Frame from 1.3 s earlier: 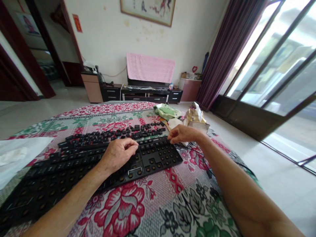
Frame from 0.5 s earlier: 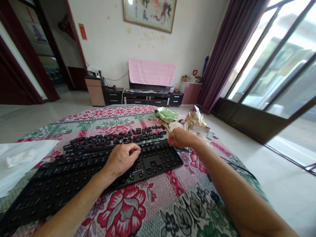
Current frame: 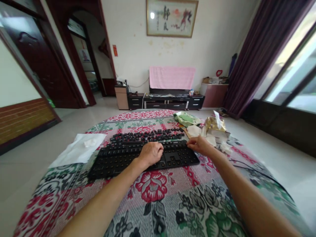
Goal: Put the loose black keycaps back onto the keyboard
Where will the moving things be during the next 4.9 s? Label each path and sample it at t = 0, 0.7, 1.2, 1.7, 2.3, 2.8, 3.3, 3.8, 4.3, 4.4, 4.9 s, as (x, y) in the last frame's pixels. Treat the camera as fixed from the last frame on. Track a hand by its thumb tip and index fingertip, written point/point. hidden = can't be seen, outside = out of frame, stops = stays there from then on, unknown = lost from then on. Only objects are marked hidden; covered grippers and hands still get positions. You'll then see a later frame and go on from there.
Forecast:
black keyboard: (146, 159) (148, 158) (151, 158) (151, 160) (154, 159) stops
black keycap: hidden hidden hidden hidden hidden hidden hidden (116, 135) (114, 139) (114, 141) (115, 144)
left hand: (161, 150)/(163, 151) (101, 147)/(101, 151) (102, 147)/(102, 150) (104, 146)/(103, 149) (112, 134)/(113, 135) (116, 137)/(114, 137) (117, 133)/(116, 134) (115, 139)/(118, 135) (112, 143)/(119, 136) (112, 144)/(120, 137) (112, 145)/(121, 138)
right hand: (189, 146)/(187, 146) (190, 145)/(186, 143) (192, 146)/(188, 144) (192, 144)/(188, 142) (139, 144)/(136, 144) (141, 144)/(137, 145) (140, 144)/(137, 145) (138, 144)/(134, 143) (118, 144)/(114, 141) (118, 144)/(115, 140) (118, 146)/(116, 143)

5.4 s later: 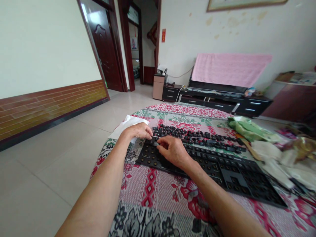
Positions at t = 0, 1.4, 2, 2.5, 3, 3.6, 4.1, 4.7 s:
black keycap: (156, 144) (147, 144) stops
left hand: (151, 139)/(153, 137) (147, 144)/(148, 141) (147, 144)/(149, 141) (148, 144)/(148, 141) (147, 145)/(148, 141) (147, 140)/(146, 141) (149, 141)/(146, 141) (151, 133)/(151, 132)
right hand: (161, 146)/(158, 144) (149, 147)/(149, 146) (149, 146)/(147, 146) (149, 147)/(147, 147) (149, 147)/(149, 148) (176, 140)/(170, 140) (191, 145)/(187, 145) (191, 145)/(188, 145)

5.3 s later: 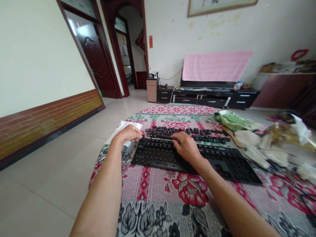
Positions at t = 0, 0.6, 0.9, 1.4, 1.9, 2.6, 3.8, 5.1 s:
black keycap: (142, 134) (147, 143) (147, 146) (138, 158) (136, 159) stops
left hand: (143, 137)/(142, 137) (145, 144)/(147, 144) (142, 141)/(144, 141) (141, 142)/(141, 143) (140, 142)/(141, 142) (137, 153)/(138, 155) (135, 157)/(137, 155) (134, 160)/(136, 159)
right hand: (174, 140)/(171, 138) (149, 147)/(147, 144) (150, 148)/(148, 147) (141, 159)/(139, 157) (139, 159)/(138, 161) (141, 158)/(140, 159) (139, 159)/(139, 160) (138, 160)/(139, 161)

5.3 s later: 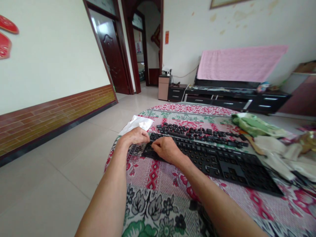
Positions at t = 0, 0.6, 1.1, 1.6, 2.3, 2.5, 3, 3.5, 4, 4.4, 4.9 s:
black keycap: hidden (161, 132) (161, 132) (160, 135) (152, 153) (151, 154) (151, 154) (151, 153) (155, 147) (160, 139) (161, 134)
left hand: (149, 141)/(150, 142) (155, 132)/(155, 131) (155, 131)/(155, 131) (160, 136)/(160, 137) (160, 133)/(159, 136) (160, 133)/(159, 136) (161, 133)/(160, 135) stops
right hand: (155, 145)/(154, 149) (163, 131)/(164, 130) (163, 131)/(165, 131) (162, 137)/(160, 135) (155, 154)/(154, 156) (154, 154)/(155, 157) (155, 154)/(156, 158) (155, 154)/(155, 158) (157, 150)/(157, 150) (162, 142)/(159, 139) (162, 135)/(161, 134)

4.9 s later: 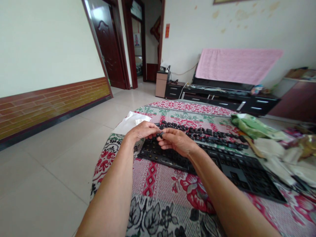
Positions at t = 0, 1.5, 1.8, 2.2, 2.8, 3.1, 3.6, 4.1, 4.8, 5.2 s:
black keycap: (160, 134) (159, 137) (157, 145) (151, 153) (149, 155) stops
left hand: (160, 131)/(160, 133) (157, 137)/(156, 140) (156, 132)/(154, 134) (157, 130)/(155, 133) (158, 130)/(156, 133) (159, 131)/(156, 133) (154, 124)/(153, 127) (153, 130)/(153, 132) (159, 129)/(161, 128) (163, 133)/(164, 131)
right hand: (162, 135)/(161, 133) (162, 141)/(158, 136) (160, 147)/(156, 146) (156, 155)/(151, 154) (154, 156)/(150, 159) (154, 157)/(153, 160) (153, 155)/(150, 159) (169, 132)/(164, 131) (166, 129)/(162, 128) (170, 134)/(166, 131)

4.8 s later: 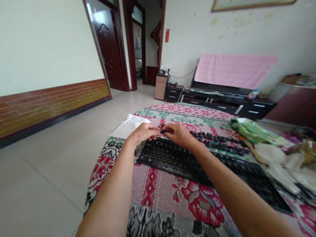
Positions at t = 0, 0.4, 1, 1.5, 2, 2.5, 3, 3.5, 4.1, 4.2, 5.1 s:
black keycap: (162, 132) (165, 137) (164, 139) (164, 140) (158, 161) (156, 161) (156, 163) (157, 165) stops
long black spacebar keycap: (178, 139) (178, 139) (178, 139) (178, 139) (178, 139) (178, 139) (178, 139) (178, 139) (177, 138) (177, 138) (183, 145)
left hand: (160, 133)/(161, 132) (164, 138)/(165, 135) (163, 139)/(163, 137) (163, 140)/(163, 139) (162, 136)/(163, 136) (162, 139)/(162, 139) (160, 136)/(161, 137) (160, 131)/(160, 133) (161, 132)/(161, 133) (160, 132)/(161, 134) (180, 140)/(179, 139)
right hand: (167, 133)/(163, 131) (171, 139)/(166, 135) (169, 141)/(166, 138) (167, 143)/(164, 139) (162, 163)/(159, 161) (160, 163)/(157, 163) (161, 165)/(160, 168) (166, 153)/(163, 155) (180, 139)/(178, 138) (180, 140)/(178, 139) (189, 148)/(184, 146)

